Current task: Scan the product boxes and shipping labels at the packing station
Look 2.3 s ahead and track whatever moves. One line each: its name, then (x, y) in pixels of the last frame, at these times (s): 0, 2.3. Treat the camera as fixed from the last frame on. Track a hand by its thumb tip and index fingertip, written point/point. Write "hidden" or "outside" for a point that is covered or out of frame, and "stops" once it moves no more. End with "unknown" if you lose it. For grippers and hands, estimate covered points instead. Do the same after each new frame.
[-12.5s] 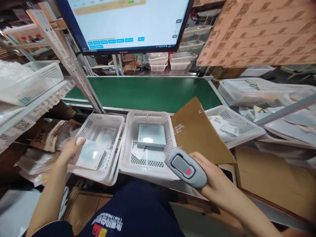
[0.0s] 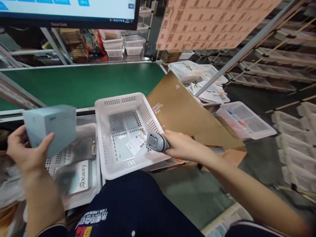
gray handheld barcode scanner: (157, 142) (170, 174)
right hand: (169, 150)/(164, 146) (169, 182)/(167, 179)

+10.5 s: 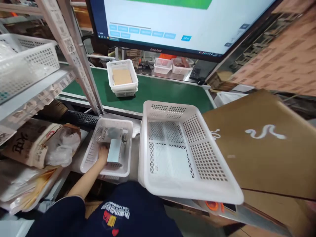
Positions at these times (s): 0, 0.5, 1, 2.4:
gray handheld barcode scanner: hidden outside (282, 208) (237, 174)
light blue product box: (115, 152) (115, 152) (115, 152) (122, 113)

